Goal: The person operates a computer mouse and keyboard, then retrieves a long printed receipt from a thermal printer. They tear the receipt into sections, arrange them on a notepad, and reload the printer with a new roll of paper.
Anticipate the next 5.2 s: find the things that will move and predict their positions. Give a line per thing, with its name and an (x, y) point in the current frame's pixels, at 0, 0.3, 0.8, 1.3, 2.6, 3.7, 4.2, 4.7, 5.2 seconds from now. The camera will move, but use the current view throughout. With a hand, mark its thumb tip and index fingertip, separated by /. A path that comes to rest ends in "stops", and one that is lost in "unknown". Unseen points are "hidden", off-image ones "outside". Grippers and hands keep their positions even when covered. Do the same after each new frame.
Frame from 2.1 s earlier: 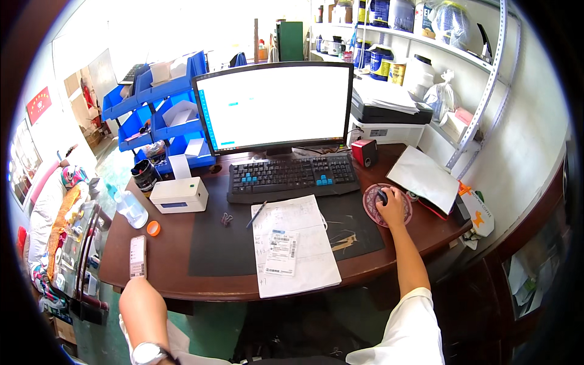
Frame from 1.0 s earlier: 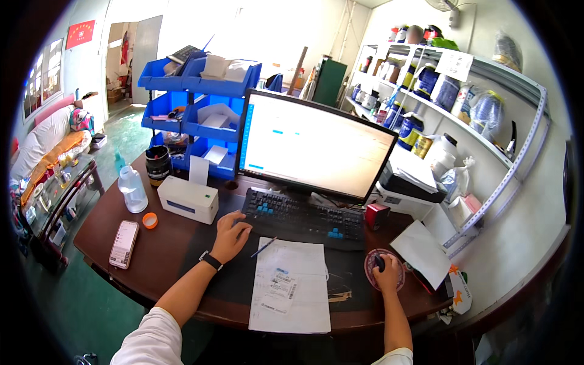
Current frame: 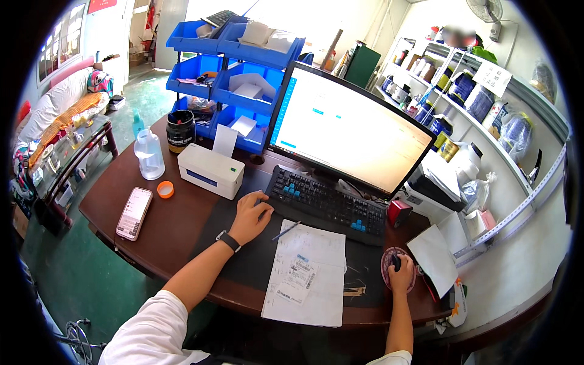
left hand: (269, 211)/(269, 210) (269, 212)/(269, 209) (268, 210)/(267, 208) (268, 209)/(268, 196) (263, 218)/(264, 217) (270, 220)/(271, 219) (272, 219)/(272, 219) (273, 218)/(275, 216) (269, 199)/(270, 194)
right hand: (395, 266)/(401, 255) (395, 266)/(401, 256) (394, 265)/(400, 255) (400, 260)/(409, 254) (412, 262)/(414, 266) (394, 266)/(400, 255) (393, 266)/(399, 255) (394, 265)/(400, 254) (393, 258)/(404, 245)

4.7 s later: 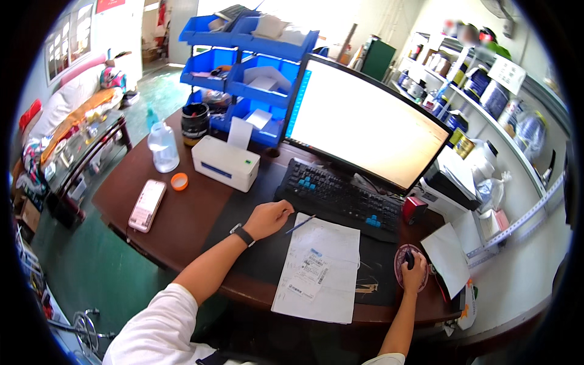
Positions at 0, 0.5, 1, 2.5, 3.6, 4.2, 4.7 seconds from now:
white thermal label printer with hinged lid: (225, 162) (225, 162) (225, 162) (227, 162) (230, 159) (218, 155) (213, 161)
left hand: (288, 212)/(290, 210) (285, 192)/(286, 188) (202, 148)/(195, 138) (211, 155)/(197, 148) (216, 155)/(199, 148) (214, 157)/(191, 151) (221, 164)/(205, 144)
right hand: (407, 264)/(414, 253) (407, 256)/(418, 243) (237, 199)/(270, 172) (252, 178)/(260, 177) (263, 178)/(270, 180) (247, 155)/(257, 150) (230, 133)/(239, 116)

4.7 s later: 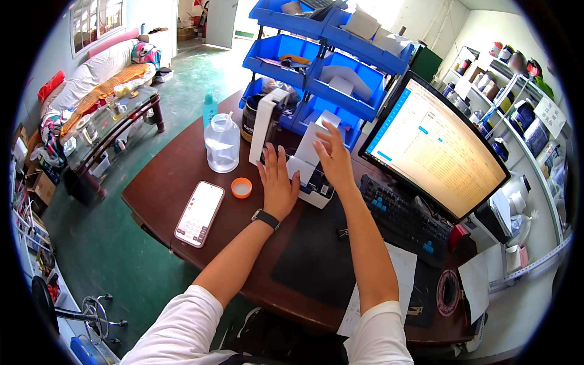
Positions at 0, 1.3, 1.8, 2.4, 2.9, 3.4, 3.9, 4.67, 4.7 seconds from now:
short white label paper strip: (308, 149) (330, 118) (331, 119) stops
long folded white label strip with red marks: (341, 86) (341, 86) (341, 86) (343, 85) (345, 79) (332, 91) (316, 134) (320, 130) (320, 132)
left hand: (296, 173)/(281, 147) (330, 213)/(343, 203) (328, 209)/(336, 201) (333, 215)/(341, 207) (332, 215)/(340, 206) (330, 210)/(339, 202) (328, 215)/(327, 193) (311, 215)/(295, 183) (310, 215)/(294, 183)
right hand: (315, 141)/(325, 122) (335, 121)/(339, 119) (309, 122)/(310, 119) (331, 86)/(344, 101) (355, 82)/(361, 79) (341, 115)/(348, 103) (323, 151)/(318, 147) (315, 162)/(315, 156) (315, 162)/(315, 157)

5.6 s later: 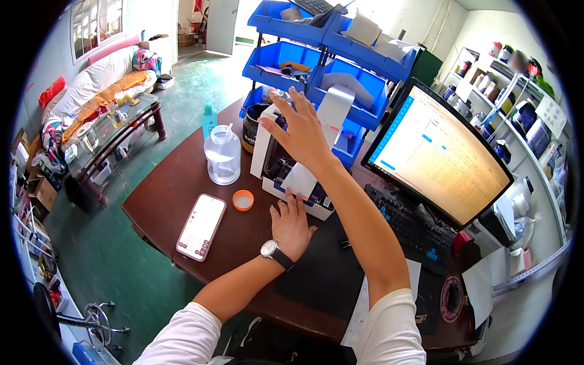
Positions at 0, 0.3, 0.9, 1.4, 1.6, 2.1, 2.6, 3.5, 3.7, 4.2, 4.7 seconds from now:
white thermal label printer with hinged lid: (283, 173) (291, 177) (304, 180) stops
right hand: (265, 121)/(276, 97) (287, 138)/(298, 112) (327, 201)/(346, 171) (327, 203)/(344, 175) (327, 204)/(344, 175) (316, 156)/(321, 168) (314, 159)/(319, 167) (318, 159)/(326, 173) (317, 160)/(326, 174) (320, 158)/(329, 174) (323, 156)/(331, 172)

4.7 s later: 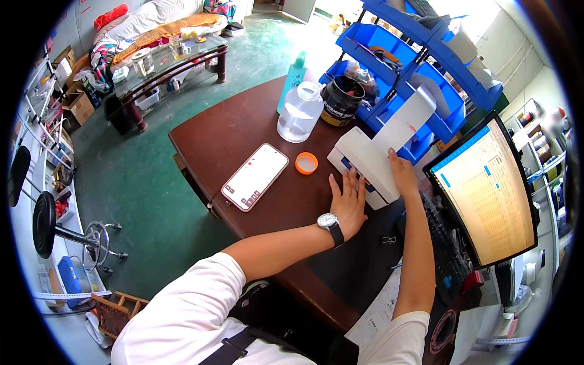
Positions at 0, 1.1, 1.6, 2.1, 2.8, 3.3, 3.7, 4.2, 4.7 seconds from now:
left hand: (365, 216)/(361, 178) (366, 218)/(357, 178) (364, 230)/(355, 193) (363, 228)/(356, 198) (354, 207)/(347, 189) (373, 227)/(357, 220) (394, 222)/(398, 216) (397, 230)/(403, 225) (397, 228)/(402, 224)
right hand: (392, 150)/(392, 168) (374, 195)/(404, 173) (371, 196)/(400, 174) (369, 200)/(406, 171) (475, 320)/(485, 321) (440, 323)/(452, 317) stops

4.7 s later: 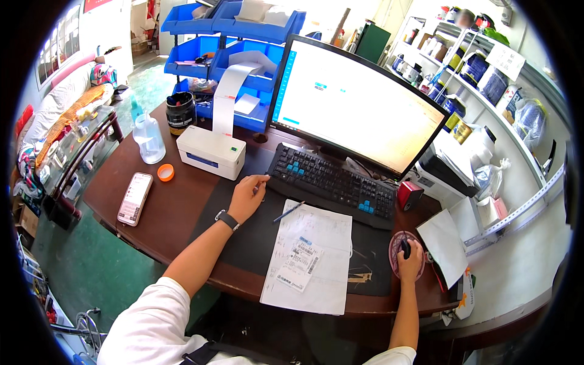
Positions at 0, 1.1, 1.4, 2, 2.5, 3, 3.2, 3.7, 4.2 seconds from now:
left hand: (263, 185)/(267, 179) (199, 156)/(179, 158) (198, 156)/(182, 159) (196, 158)/(182, 161) stops

